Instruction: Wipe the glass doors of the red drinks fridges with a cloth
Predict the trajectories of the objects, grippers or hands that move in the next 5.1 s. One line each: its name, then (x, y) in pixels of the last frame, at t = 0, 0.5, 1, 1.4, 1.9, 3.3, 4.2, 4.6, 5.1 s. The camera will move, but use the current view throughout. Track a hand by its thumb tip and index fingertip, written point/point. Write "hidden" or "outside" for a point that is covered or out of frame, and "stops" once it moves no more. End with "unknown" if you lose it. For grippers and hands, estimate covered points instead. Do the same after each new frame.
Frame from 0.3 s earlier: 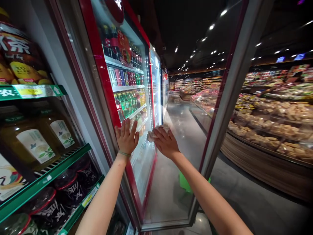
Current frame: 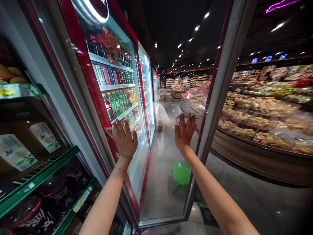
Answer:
white cloth: (187, 121) (206, 118) (214, 131) (220, 123) (196, 123) (207, 124) (177, 111) (154, 126) (147, 116)
left hand: (134, 132)/(126, 121) (164, 146)/(162, 134) (166, 151)/(164, 140) (166, 155)/(165, 143) (154, 156)/(150, 144) (163, 156)/(167, 145) (132, 145)/(126, 133) (125, 143)/(119, 132) (125, 143)/(117, 132)
right hand: (175, 130)/(177, 120) (194, 130)/(197, 117) (199, 141)/(203, 128) (199, 136)/(207, 123) (183, 137)/(183, 124) (187, 142)/(179, 128) (159, 130)/(158, 113) (148, 135)/(142, 125) (141, 126)/(134, 116)

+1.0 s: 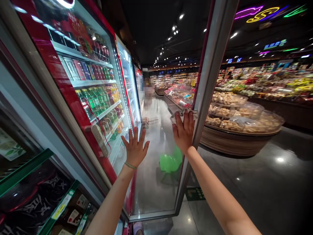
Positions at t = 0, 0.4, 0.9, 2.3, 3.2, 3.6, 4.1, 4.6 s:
white cloth: (184, 118) (186, 111) (169, 113) (170, 110) (150, 102) (133, 119) (126, 110) (96, 113)
left hand: (147, 141)/(144, 130) (147, 144)/(145, 133) (137, 147)/(131, 136) (142, 144)/(144, 133) (113, 139)/(105, 127) (106, 139)/(99, 128) (107, 139)/(96, 128) (83, 143)/(73, 130)
right hand: (174, 129)/(175, 117) (172, 124)/(177, 112) (159, 126)/(158, 115) (158, 128)/(149, 115) (137, 121)/(134, 105) (129, 128)/(121, 118) (121, 120)/(113, 110) (99, 125)/(85, 115)

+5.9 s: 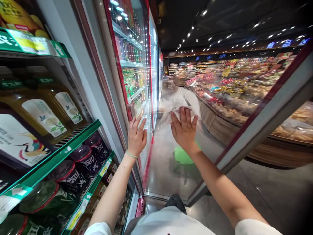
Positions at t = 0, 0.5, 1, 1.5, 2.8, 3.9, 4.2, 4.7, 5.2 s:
white cloth: (182, 116) (195, 113) (187, 123) (204, 136) (197, 133) (149, 114) (136, 129) (131, 98) (126, 69)
left hand: (145, 131)/(146, 120) (157, 130)/(158, 119) (162, 130)/(164, 119) (170, 133)/(173, 123) (170, 137)/(172, 127) (135, 140)/(133, 130) (129, 142)/(127, 131) (129, 138)/(125, 128) (132, 129)/(127, 119)
right hand: (170, 128)/(166, 118) (185, 125)/(183, 115) (192, 128)/(189, 122) (199, 137)/(200, 136) (191, 140)/(191, 132) (149, 128)/(140, 119) (141, 134)/(129, 129) (136, 114)/(123, 105) (131, 97)/(115, 83)

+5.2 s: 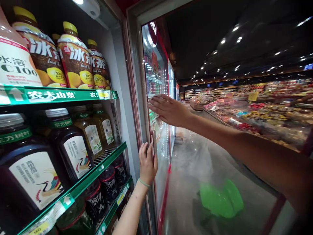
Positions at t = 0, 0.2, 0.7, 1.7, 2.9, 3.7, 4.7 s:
white cloth: (156, 104) (154, 123) (157, 64) (163, 20) (219, 27) (197, 46) (157, 102)
left hand: (154, 155)/(151, 144) (156, 148)/(153, 137) (159, 127)/(160, 116) (172, 70)/(173, 52) (162, 70)/(160, 53) (161, 82)/(161, 64) (144, 106)/(144, 92)
right hand: (157, 125)/(146, 114) (159, 126)/(146, 118) (158, 89)/(147, 79) (165, 33)/(155, 17) (209, 39)/(215, 11) (190, 61)/(189, 38) (157, 112)/(150, 98)

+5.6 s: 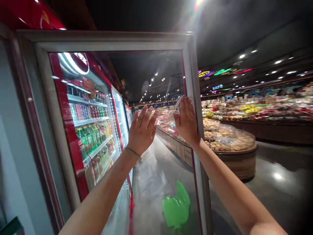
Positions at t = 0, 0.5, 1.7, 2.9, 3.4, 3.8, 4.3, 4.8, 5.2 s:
white cloth: (183, 105) (123, 128) (179, 138) (122, 176) (173, 161) (145, 176) (94, 231) (152, 202) (180, 188)
left hand: (153, 126)/(158, 111) (103, 137)/(101, 121) (155, 151)/(156, 139) (102, 190)/(103, 175) (145, 178)/(146, 163) (124, 196)/(123, 180) outside/(82, 216) (122, 213)/(122, 194) (141, 206)/(141, 189)
right hand: (173, 114)/(177, 97) (121, 138)/(117, 121) (173, 147)/(177, 134) (119, 184)/(115, 174) (167, 168)/(167, 159) (142, 186)/(140, 174) outside (154, 208)/(146, 208) (175, 195)/(174, 185)

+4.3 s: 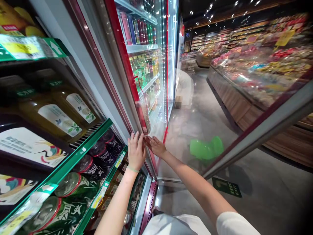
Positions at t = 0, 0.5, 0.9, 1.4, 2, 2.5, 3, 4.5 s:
white cloth: (149, 140) (195, 146) (237, 151) (157, 141) (204, 132) (221, 121) (147, 124) outside
left hand: (144, 144)/(144, 134) (171, 144)/(173, 133) (187, 147)/(193, 137) (148, 144)/(148, 134) (172, 137)/(175, 127) (175, 132)/(178, 121) (138, 136)/(134, 125) (145, 123)/(142, 110)
right hand: (150, 145)/(143, 140) (196, 150)/(188, 147) (225, 153)/(230, 146) (159, 145)/(153, 140) (198, 137)/(194, 130) (205, 126)/(221, 116) (149, 129)/(142, 122) outside

